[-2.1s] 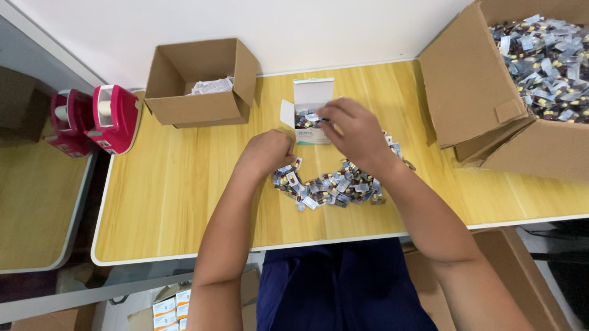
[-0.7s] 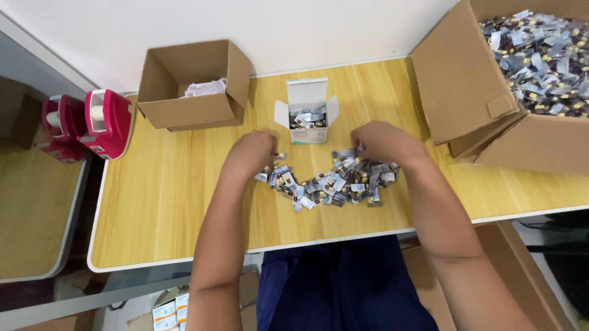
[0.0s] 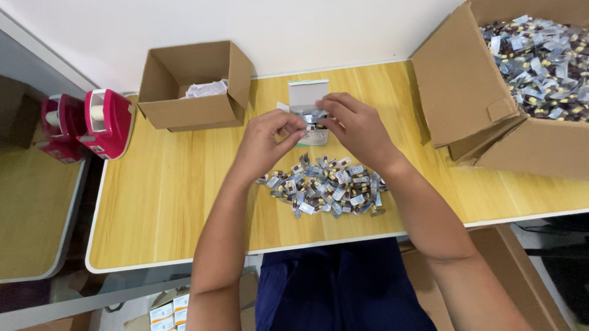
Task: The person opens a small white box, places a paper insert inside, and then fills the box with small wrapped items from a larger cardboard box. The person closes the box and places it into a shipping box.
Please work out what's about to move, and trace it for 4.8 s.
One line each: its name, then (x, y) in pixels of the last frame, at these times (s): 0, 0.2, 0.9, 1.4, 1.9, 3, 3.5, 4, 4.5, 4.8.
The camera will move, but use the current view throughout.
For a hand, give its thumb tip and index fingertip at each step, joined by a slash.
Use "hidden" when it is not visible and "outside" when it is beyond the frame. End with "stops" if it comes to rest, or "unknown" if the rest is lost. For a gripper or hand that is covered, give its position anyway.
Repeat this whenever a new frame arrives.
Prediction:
left hand: (303, 137)/(302, 128) (310, 132)/(307, 120) (300, 165)/(303, 161) (302, 119)/(300, 110) (295, 166)/(291, 160) (309, 170)/(307, 166) (311, 163)/(311, 161) (308, 169)/(309, 164) (302, 126)/(300, 109) (299, 161)/(295, 159)
right hand: (322, 124)/(321, 113) (325, 144)/(324, 142) (327, 163)/(323, 157) (325, 124)/(324, 118) (319, 160)/(317, 159) (329, 158)/(331, 158) (338, 143)/(336, 141) (328, 144)/(326, 138) (326, 164)/(328, 163) (321, 142)/(320, 132)

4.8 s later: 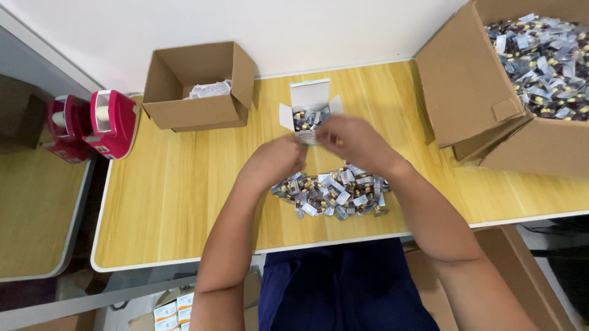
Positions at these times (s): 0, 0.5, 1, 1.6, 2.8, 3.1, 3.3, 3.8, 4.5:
left hand: (300, 161)/(296, 159) (304, 145)/(302, 142) (299, 149)/(296, 147) (297, 165)/(297, 162) (269, 161)/(270, 160) (281, 162)/(281, 159) (292, 153)/(291, 149) (306, 161)/(305, 156) (314, 168)/(305, 157)
right hand: (323, 142)/(321, 132) (326, 175)/(328, 174) (322, 131)/(321, 125) (319, 174)/(323, 172) (331, 128)/(330, 120) (337, 137)/(335, 134) (339, 167)/(337, 162) (337, 176)/(335, 173) (328, 127)/(331, 121)

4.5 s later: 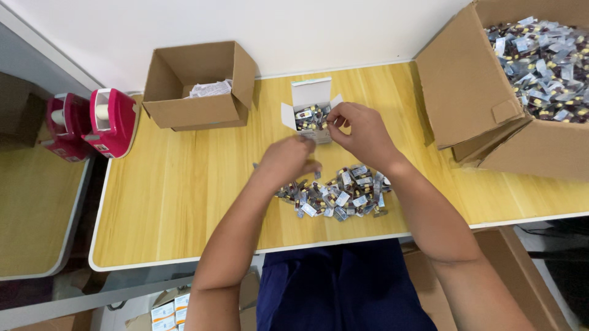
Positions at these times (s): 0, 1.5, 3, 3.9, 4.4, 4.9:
left hand: (314, 168)/(305, 157) (279, 163)/(278, 161) (304, 136)/(303, 125) (249, 166)/(252, 164) (262, 187)/(256, 165) (261, 181)/(263, 166)
right hand: (329, 127)/(331, 121) (344, 172)/(343, 164) (345, 176)/(347, 168) (337, 155)/(340, 149) (331, 122)/(334, 118) (302, 175)/(298, 165)

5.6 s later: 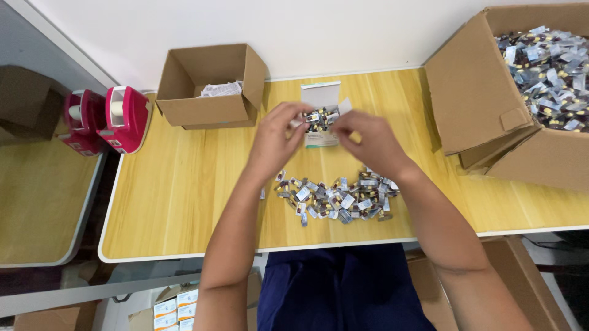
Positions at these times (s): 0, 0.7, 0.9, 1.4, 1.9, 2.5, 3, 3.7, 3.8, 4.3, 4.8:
small wrapped capsule: hidden hidden hidden hidden hidden (337, 164) (337, 164) (337, 164) (335, 163) (333, 112) hidden
left hand: (306, 129)/(308, 115) (276, 172)/(275, 165) (285, 170)/(279, 164) (313, 126)/(309, 116) (267, 182)/(261, 159) (256, 185)/(256, 176) (311, 121)/(312, 110) (303, 130)/(302, 125) (304, 151)/(301, 146) (306, 175)/(302, 169) (307, 116)/(293, 97)
right hand: (336, 135)/(330, 128) (302, 181)/(303, 179) (313, 154)/(314, 150) (340, 117)/(343, 110) (375, 166)/(371, 157) (330, 121)/(328, 113) (333, 115)/(327, 100) (343, 154)/(342, 147) (336, 165)/(340, 157) (334, 131)/(336, 118) (347, 112)/(351, 99)

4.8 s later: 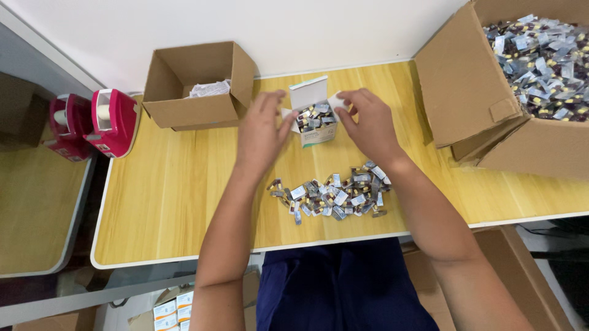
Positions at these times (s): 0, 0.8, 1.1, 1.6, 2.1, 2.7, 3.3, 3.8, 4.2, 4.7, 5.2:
small white and teal box: (315, 120) (315, 123) (314, 123) (314, 124) (317, 122) (318, 128) (316, 130) (313, 130) (211, 155) (163, 139) (159, 136)
left hand: (297, 116)/(282, 96) (303, 146)/(297, 121) (302, 147)/(296, 126) (305, 144)/(291, 121) (307, 131)/(307, 121) (307, 141)/(308, 120) (309, 135)/(293, 131) (315, 144)/(309, 115) (209, 170)/(202, 141) (166, 150)/(156, 128) (299, 119)/(295, 94)
right hand: (337, 110)/(341, 97) (332, 118)/(335, 120) (328, 117)/(335, 121) (328, 127)/(323, 122) (332, 108)/(336, 86) (329, 119)/(326, 113) (328, 137)/(326, 134) (327, 144)/(318, 134) (319, 148)/(305, 126) (320, 148)/(308, 134) (339, 142)/(329, 129)

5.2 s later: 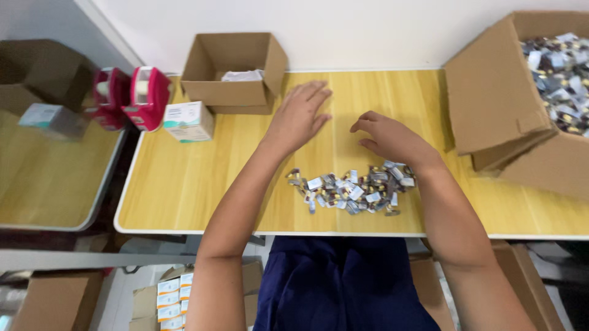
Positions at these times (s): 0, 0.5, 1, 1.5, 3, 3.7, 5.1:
small white and teal box: hidden hidden hidden outside (522, 163) (379, 103) (296, 72)
left hand: (326, 119)/(326, 94) (475, 153)/(488, 128) outside outside (507, 154)/(526, 143) (358, 84)/(359, 91) (301, 94)/(276, 52)
right hand: (361, 145)/(353, 131) outside outside outside (557, 161)/(552, 158) (387, 126)/(394, 118) (326, 26)/(320, 20)

